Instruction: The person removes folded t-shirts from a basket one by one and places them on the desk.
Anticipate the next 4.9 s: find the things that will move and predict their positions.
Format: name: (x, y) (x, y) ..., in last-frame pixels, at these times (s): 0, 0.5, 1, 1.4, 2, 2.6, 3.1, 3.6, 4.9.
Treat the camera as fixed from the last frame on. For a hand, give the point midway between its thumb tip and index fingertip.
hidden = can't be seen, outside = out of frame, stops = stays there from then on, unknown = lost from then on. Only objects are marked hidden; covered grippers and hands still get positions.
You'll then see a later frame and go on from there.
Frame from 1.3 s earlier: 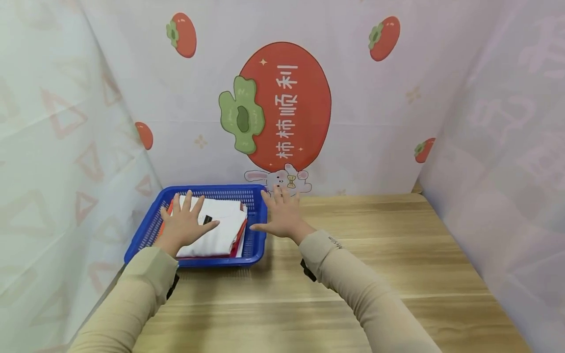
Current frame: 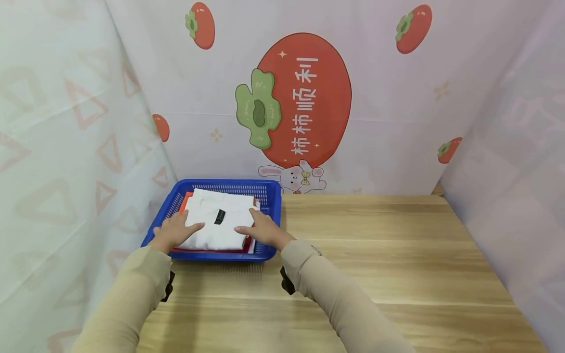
white t-shirt with black label: (218, 220) (219, 220) (218, 220) (218, 219) (217, 219) (218, 218) (219, 215) (242, 214) (318, 221)
left hand: (194, 217) (191, 216) (183, 219) (181, 223) (182, 222) (184, 217) (184, 212) (207, 211) (287, 216)
right hand: (242, 218) (245, 218) (248, 222) (245, 225) (239, 227) (244, 225) (249, 216) (272, 215) (348, 226)

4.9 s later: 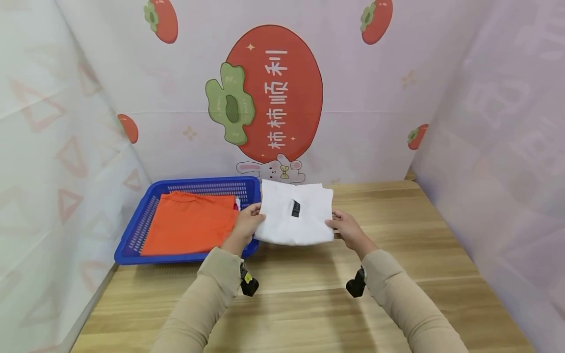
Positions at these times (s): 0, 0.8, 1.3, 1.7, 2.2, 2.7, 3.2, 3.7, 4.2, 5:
white t-shirt with black label: (295, 213) (315, 224) (316, 227) stops
left hand: (265, 210) (287, 221) (286, 226) (284, 229) (284, 237) (282, 230) (285, 220) (275, 218) (247, 217) (206, 221)
right hand: (325, 216) (344, 225) (345, 230) (346, 235) (346, 237) (350, 234) (347, 223) (326, 217) (293, 220) (259, 223)

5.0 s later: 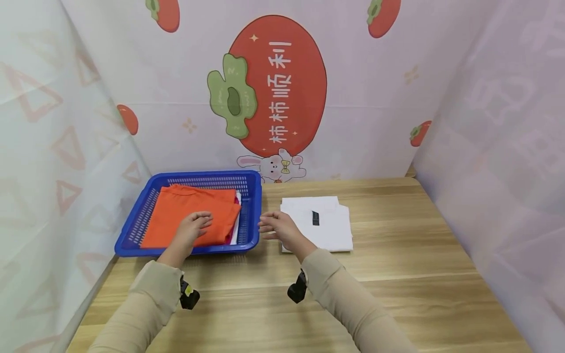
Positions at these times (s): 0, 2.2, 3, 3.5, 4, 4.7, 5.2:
left hand: (206, 215) (154, 228) stops
right hand: (260, 218) (223, 227) (218, 227) (221, 225) (226, 230) (228, 231) (233, 227)

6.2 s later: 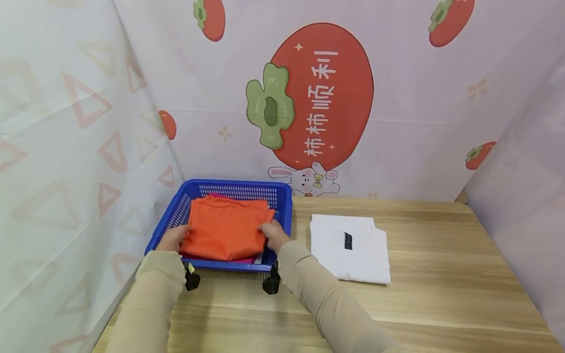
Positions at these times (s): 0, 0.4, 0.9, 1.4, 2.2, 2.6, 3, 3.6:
orange t-shirt: (227, 228) (227, 228) (225, 224) (240, 220) (289, 224) (311, 230) (336, 237) (380, 250)
left hand: (189, 233) (202, 226) (198, 215) (209, 209) (256, 214) (278, 217) (302, 223) (345, 234)
right hand: (261, 227) (258, 224) (261, 217) (276, 210) (325, 216) (348, 224) (372, 231) (416, 248)

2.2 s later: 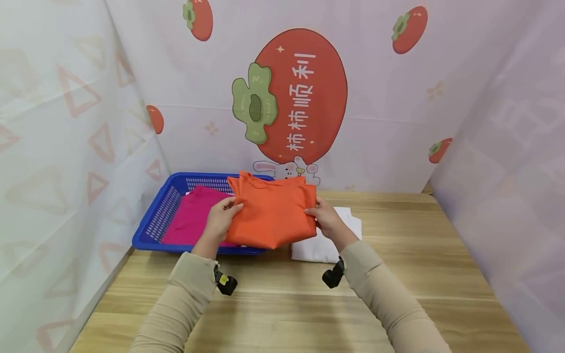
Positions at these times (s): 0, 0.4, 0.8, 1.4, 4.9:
orange t-shirt: (272, 211) (292, 216) (314, 221) (353, 232) (406, 247)
left hand: (241, 201) (262, 204) (284, 209) (323, 219) (349, 232)
right hand: (305, 203) (325, 209) (346, 216) (384, 229) unknown

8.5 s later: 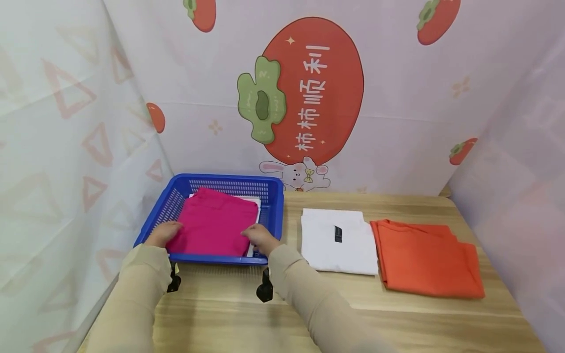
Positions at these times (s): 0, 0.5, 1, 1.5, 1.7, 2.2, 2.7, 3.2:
right hand: (242, 235) (241, 237) (241, 241) (239, 238) (238, 237) (240, 234) (242, 228) (244, 223)

